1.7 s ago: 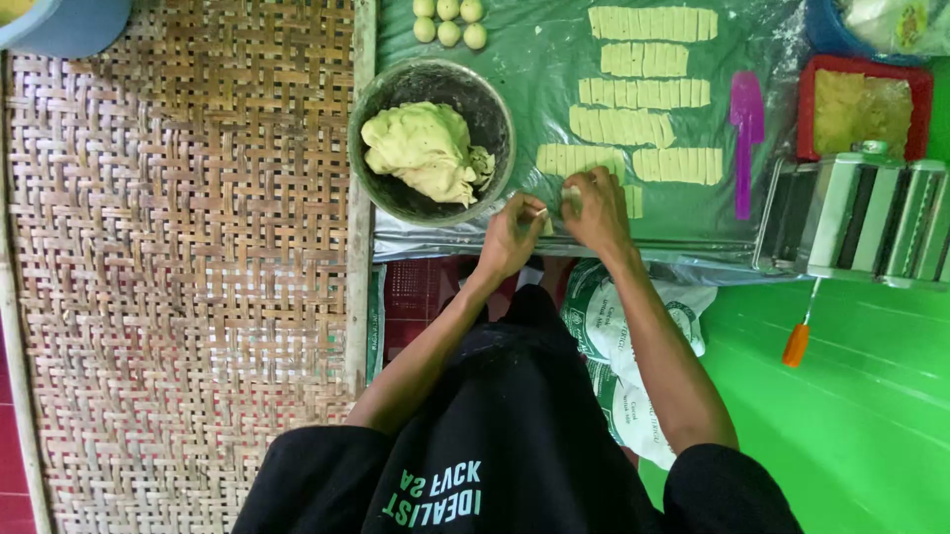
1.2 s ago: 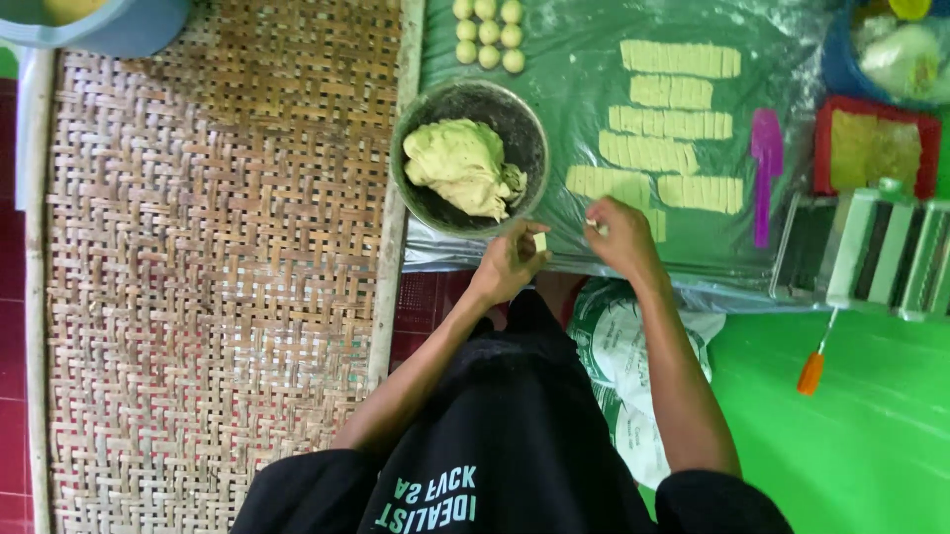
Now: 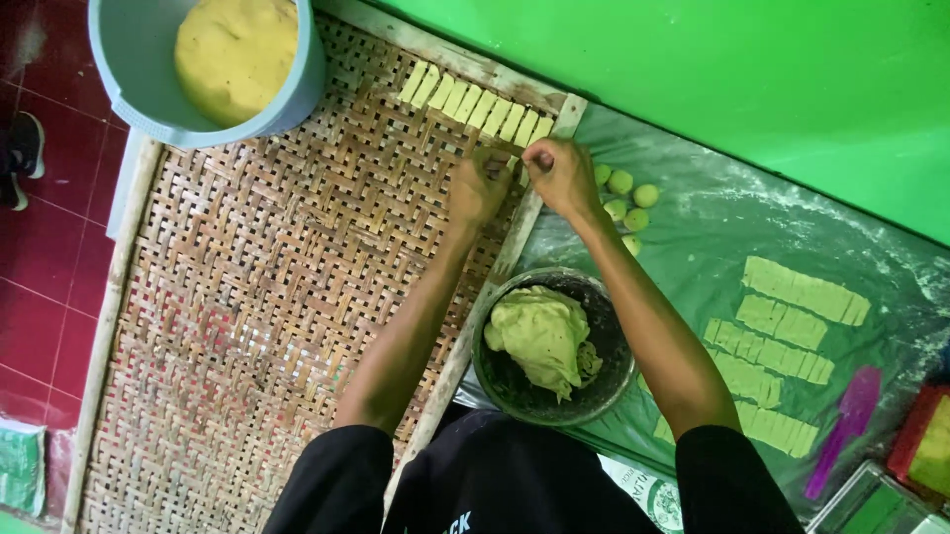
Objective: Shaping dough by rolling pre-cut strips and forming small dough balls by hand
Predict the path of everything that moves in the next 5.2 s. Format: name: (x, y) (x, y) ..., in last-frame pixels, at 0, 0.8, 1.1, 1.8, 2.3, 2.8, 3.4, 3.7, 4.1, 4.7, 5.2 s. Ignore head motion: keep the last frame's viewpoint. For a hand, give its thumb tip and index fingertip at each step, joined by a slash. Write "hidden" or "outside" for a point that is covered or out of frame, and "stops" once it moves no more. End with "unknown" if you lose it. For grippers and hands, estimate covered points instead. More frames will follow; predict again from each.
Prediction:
small pale dough strip: (524, 166) (525, 159) (519, 161) (516, 166) (520, 167) (515, 184) stops
small pale dough strip: hidden hidden hidden hidden hidden hidden (669, 406) (669, 406) (682, 398) (697, 424) (699, 422)
left hand: (510, 170)/(510, 160) (514, 166)/(503, 139) (520, 170)/(507, 149) (521, 184)/(514, 169) (518, 190)/(515, 176) (522, 287)/(523, 269) (610, 452)/(622, 443) (639, 458)/(649, 448) (686, 437)/(708, 424) (708, 430)/(709, 415) (677, 434)/(681, 425)
right hand: (527, 167)/(522, 160) (526, 163)/(526, 157) (521, 164)/(527, 159) (521, 158)/(526, 156) (529, 154)/(528, 152) (666, 265)/(669, 252) (683, 432)/(687, 426) (683, 435)/(693, 426) (688, 412)/(696, 408) (706, 439)/(709, 429) (705, 428)/(711, 417)

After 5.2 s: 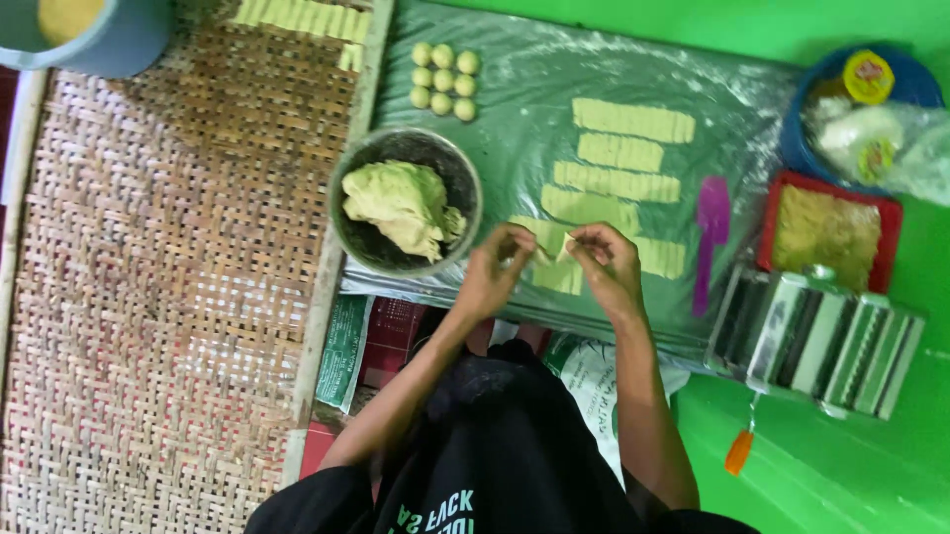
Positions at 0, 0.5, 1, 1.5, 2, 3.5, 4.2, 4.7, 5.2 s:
small pale dough strip: (566, 246) (389, 113) (354, 84) (350, 78) (349, 81) (361, 79) stops
small pale dough strip: (540, 254) (358, 116) (351, 81) stops
left hand: (535, 249)/(535, 239) (340, 99)/(332, 87) (335, 65)/(333, 60) (336, 63)/(337, 55) (340, 58)/(329, 65) (534, 241)/(547, 221) (589, 279)/(597, 274) (600, 296)/(597, 289) (601, 286)/(596, 283)
right hand: (567, 246)/(572, 237) (386, 104)/(392, 100) (354, 73)/(353, 65) (353, 67)/(354, 60) (360, 69)/(359, 61) (628, 260)/(629, 256) (627, 300)/(627, 291) (605, 295)/(611, 287) (614, 306)/(620, 292)

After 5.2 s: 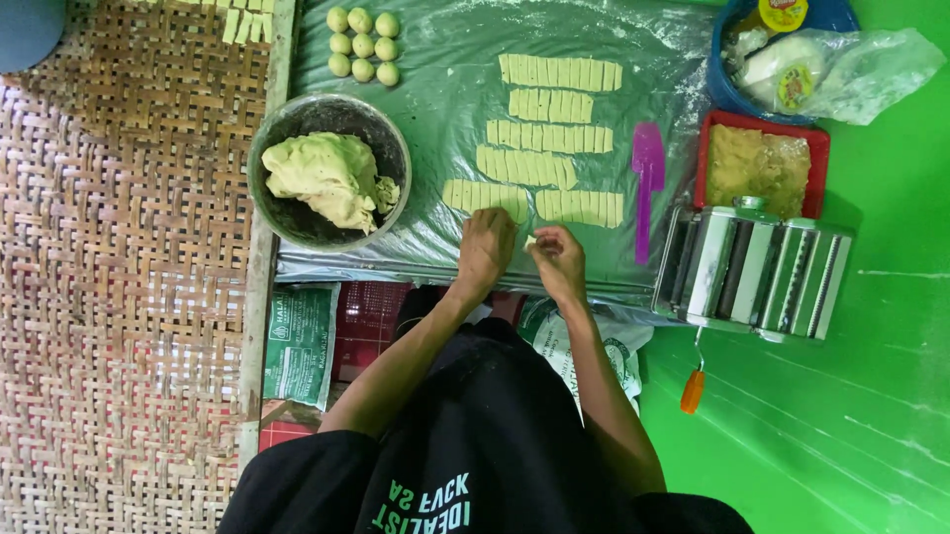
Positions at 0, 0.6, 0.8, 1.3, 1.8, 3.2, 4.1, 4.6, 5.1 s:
small pale dough strip: (530, 242) (466, 199) (372, 147) (216, 59) (218, 40) stops
small pale dough strip: hidden (443, 186) (314, 128) (193, 42) (193, 35) (208, 41) stops
left hand: (515, 229)/(510, 227) (442, 193)/(427, 164) (311, 135)/(286, 103) (184, 34)/(162, 13) (176, 23)/outside (194, 41)/(158, 7) (183, 37)/(174, 29) (140, 52)/(117, 26) (319, 185)/(304, 160)
right hand: (530, 248)/(535, 233) (468, 199)/(470, 178) (370, 149)/(364, 129) (223, 57)/(218, 48) (223, 39)/(220, 30) (219, 31)/(224, 27) (274, 66)/(282, 61) (477, 271)/(494, 264) (570, 448)/(572, 438)

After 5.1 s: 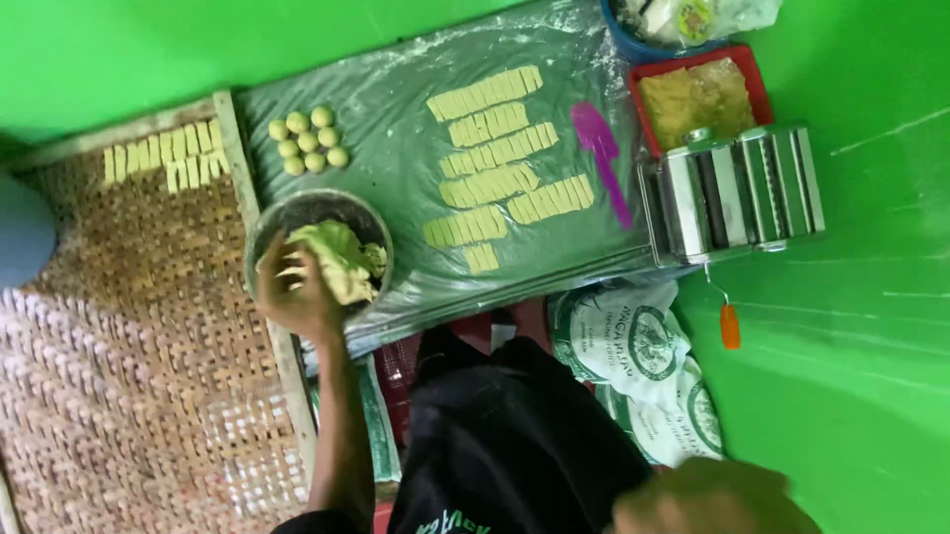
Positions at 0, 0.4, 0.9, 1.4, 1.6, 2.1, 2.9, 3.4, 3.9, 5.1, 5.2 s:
small pale dough strip: (491, 257) (491, 257) (500, 252) (502, 265) (482, 268) (276, 238) (176, 170) (150, 165) (130, 169) stops
small pale dough strip: (471, 260) (471, 260) (471, 260) (472, 260) (464, 278) (296, 254) hidden hidden (134, 185) (155, 174) (154, 174)
left hand: (301, 249)/(280, 231) (463, 270)/(461, 261) (479, 257)/(472, 254) (464, 263)/(458, 260) (445, 275)/(446, 261) (264, 259)/(266, 254) (145, 178)/(150, 182) (141, 176)/(150, 180) (102, 180)/(98, 176) (148, 182)/(149, 183) (152, 184)/(152, 185)
right hand: (601, 399)/(601, 390) (511, 279)/(505, 267) (492, 257)/(499, 247) (501, 275)/(500, 268) (478, 278)/(473, 271) (253, 244)/(253, 236) (167, 163)/(156, 157) (144, 156)/(139, 151) (134, 160)/(125, 155) (157, 164)/(150, 162) (153, 163)/(148, 159)

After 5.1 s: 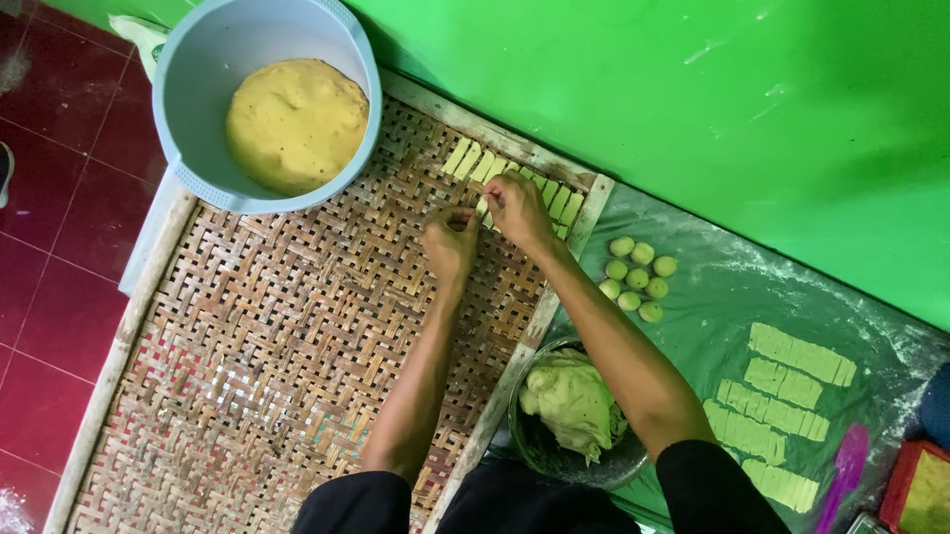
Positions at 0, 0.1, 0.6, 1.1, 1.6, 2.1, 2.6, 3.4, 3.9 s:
small pale dough strip: (668, 452) (668, 452) (668, 452) (668, 452) (654, 454) (658, 456) (663, 458) (526, 347) (442, 199)
small pale dough strip: (810, 495) (810, 495) (810, 495) (810, 495) (810, 495) (800, 494) (792, 477) (617, 389) (464, 213)
left hand: (476, 215)/(474, 214) (478, 218)/(473, 215) (500, 277)/(500, 270) (689, 481)/(703, 477) (695, 492)/(687, 476) (688, 492)/(687, 487) (693, 498)/(691, 489) (538, 374)/(522, 343) (440, 205)/(421, 178)
right hand: (488, 198)/(486, 195) (487, 197)/(489, 193) (684, 298)/(673, 293) (732, 471)/(733, 463) (697, 501)/(701, 492) (804, 497)/(812, 488) (795, 480)/(795, 476) (623, 396)/(627, 378) (468, 216)/(465, 200)

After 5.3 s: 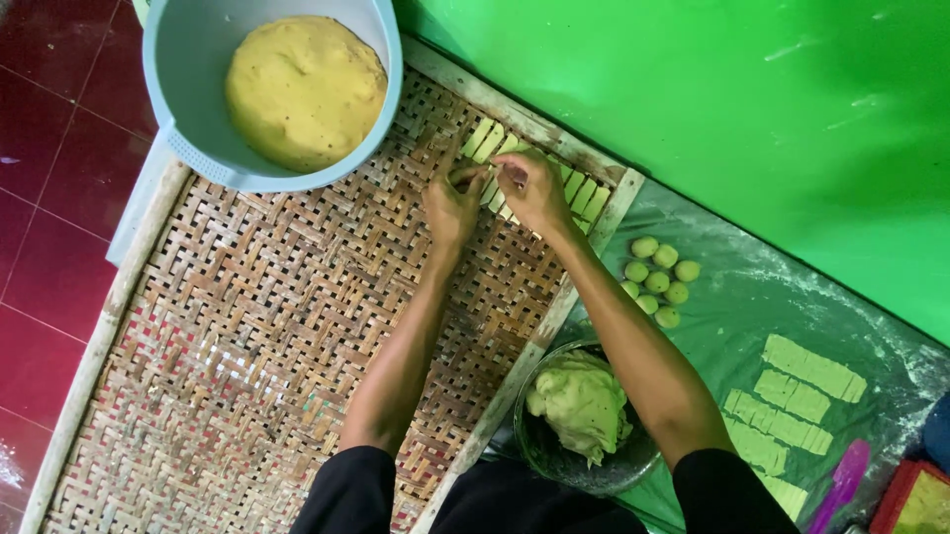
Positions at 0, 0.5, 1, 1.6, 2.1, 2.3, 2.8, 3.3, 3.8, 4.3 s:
small pale dough strip: (497, 169) (480, 177) (482, 182) stops
small pale dough strip: (802, 498) (802, 498) (802, 498) (802, 498) (802, 498) (802, 498) (792, 496) (786, 480) (801, 489) (801, 485)
left hand: (491, 173)/(477, 167) (472, 188)/(452, 154) (478, 195)/(456, 167) (490, 226)/(496, 209) (758, 495)/(778, 495) (739, 503)/(754, 498) (745, 494)/(763, 480) (794, 487)/(811, 476) (799, 483)/(802, 470) (795, 476)/(797, 473)
right hand: (500, 172)/(494, 161) (494, 169)/(494, 165) (492, 171)/(494, 166) (724, 321)/(722, 318) (787, 487)/(791, 482) (773, 495)/(779, 491) (783, 496)/(796, 489) (776, 473)/(782, 476) (791, 480)/(797, 483) (790, 478)/(795, 474)

